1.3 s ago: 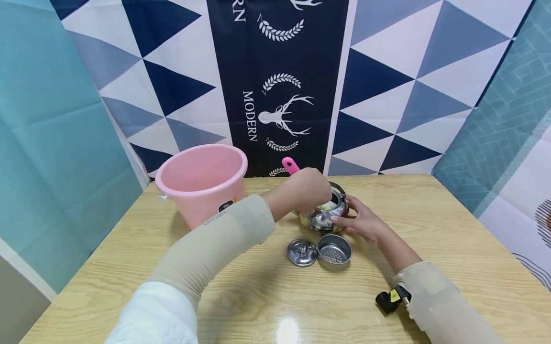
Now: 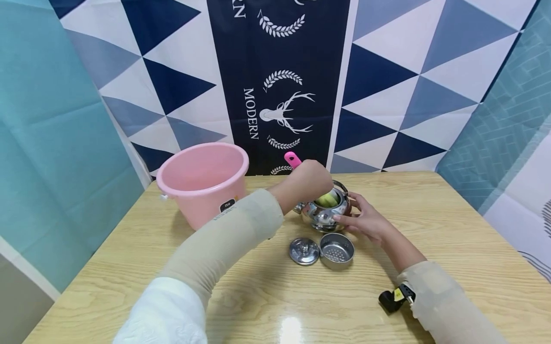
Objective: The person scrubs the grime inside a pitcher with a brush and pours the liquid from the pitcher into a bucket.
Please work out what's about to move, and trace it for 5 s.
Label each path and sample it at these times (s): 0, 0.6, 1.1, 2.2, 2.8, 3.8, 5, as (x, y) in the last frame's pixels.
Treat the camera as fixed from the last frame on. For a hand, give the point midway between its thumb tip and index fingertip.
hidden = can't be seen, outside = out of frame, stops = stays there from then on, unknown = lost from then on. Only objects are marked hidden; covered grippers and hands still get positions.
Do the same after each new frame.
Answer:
left hand: (325, 189) (331, 200) (320, 201) (324, 185) (330, 195) (318, 199) (323, 188)

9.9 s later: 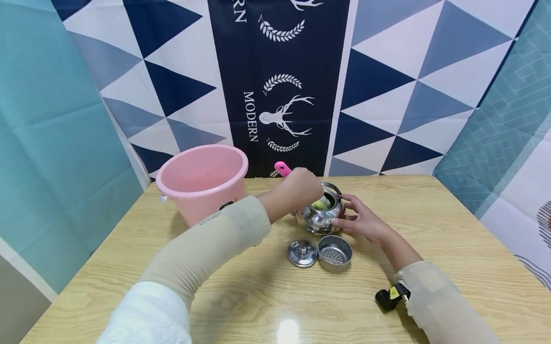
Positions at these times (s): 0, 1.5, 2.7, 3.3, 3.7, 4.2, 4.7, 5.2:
pink-handled yellow sponge brush: (302, 187) (304, 188) (308, 184) (302, 181) (301, 179) (305, 174) (302, 170) (298, 168)
left hand: (312, 207) (317, 201) (323, 194) (315, 203) (313, 200) (316, 185) (314, 180) (311, 176)

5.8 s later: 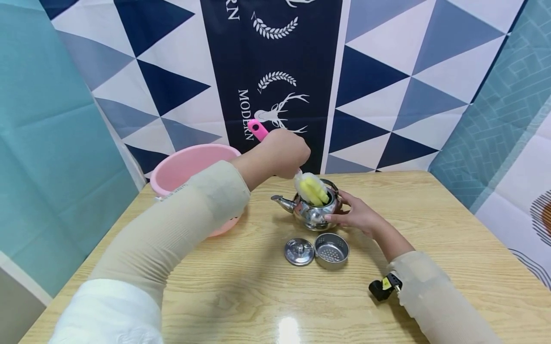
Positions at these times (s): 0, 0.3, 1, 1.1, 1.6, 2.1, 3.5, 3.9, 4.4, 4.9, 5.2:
pink-handled yellow sponge brush: (288, 162) (286, 165) (285, 170) (284, 171) (279, 179) (270, 197) (256, 220) (242, 233) (233, 244) stops
left hand: (302, 170) (301, 172) (299, 178) (300, 179) (291, 183) (278, 201) (263, 227) (248, 240) (237, 250) stops

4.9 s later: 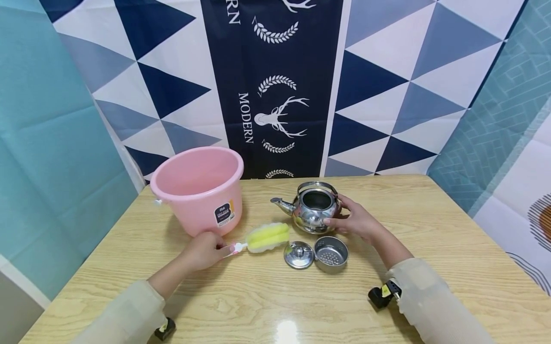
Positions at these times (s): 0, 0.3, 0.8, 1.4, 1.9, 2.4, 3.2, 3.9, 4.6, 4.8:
stainless steel teapot pitcher: (315, 209) (316, 209) (315, 209) (315, 209) (316, 209) (317, 208) (319, 202) (305, 188) (273, 164) (262, 160)
left hand: (237, 254) (239, 252) (246, 249) (275, 208) (293, 197) (302, 196) (300, 185) (288, 172) (256, 151) (245, 146)
right hand: (340, 206) (339, 207) (339, 207) (339, 207) (344, 198) (345, 194) (349, 186) (338, 174) (306, 150) (295, 144)

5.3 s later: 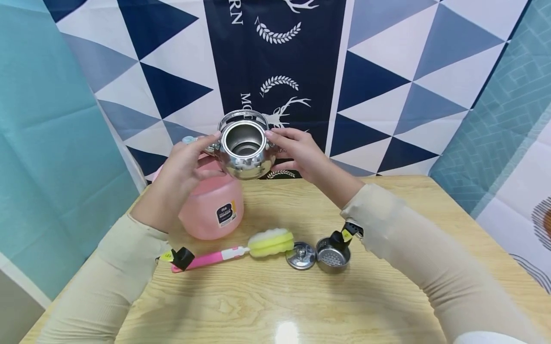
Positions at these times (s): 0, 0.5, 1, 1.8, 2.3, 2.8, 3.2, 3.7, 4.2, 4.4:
stainless steel teapot pitcher: (245, 147) (232, 142) (220, 137) (211, 131) (210, 128) stops
left hand: (225, 136) (212, 133) (198, 130) (192, 132) (189, 131) (188, 132) stops
right hand: (277, 134) (263, 129) (250, 130) (241, 130) (240, 129) (239, 130) (238, 132) stops

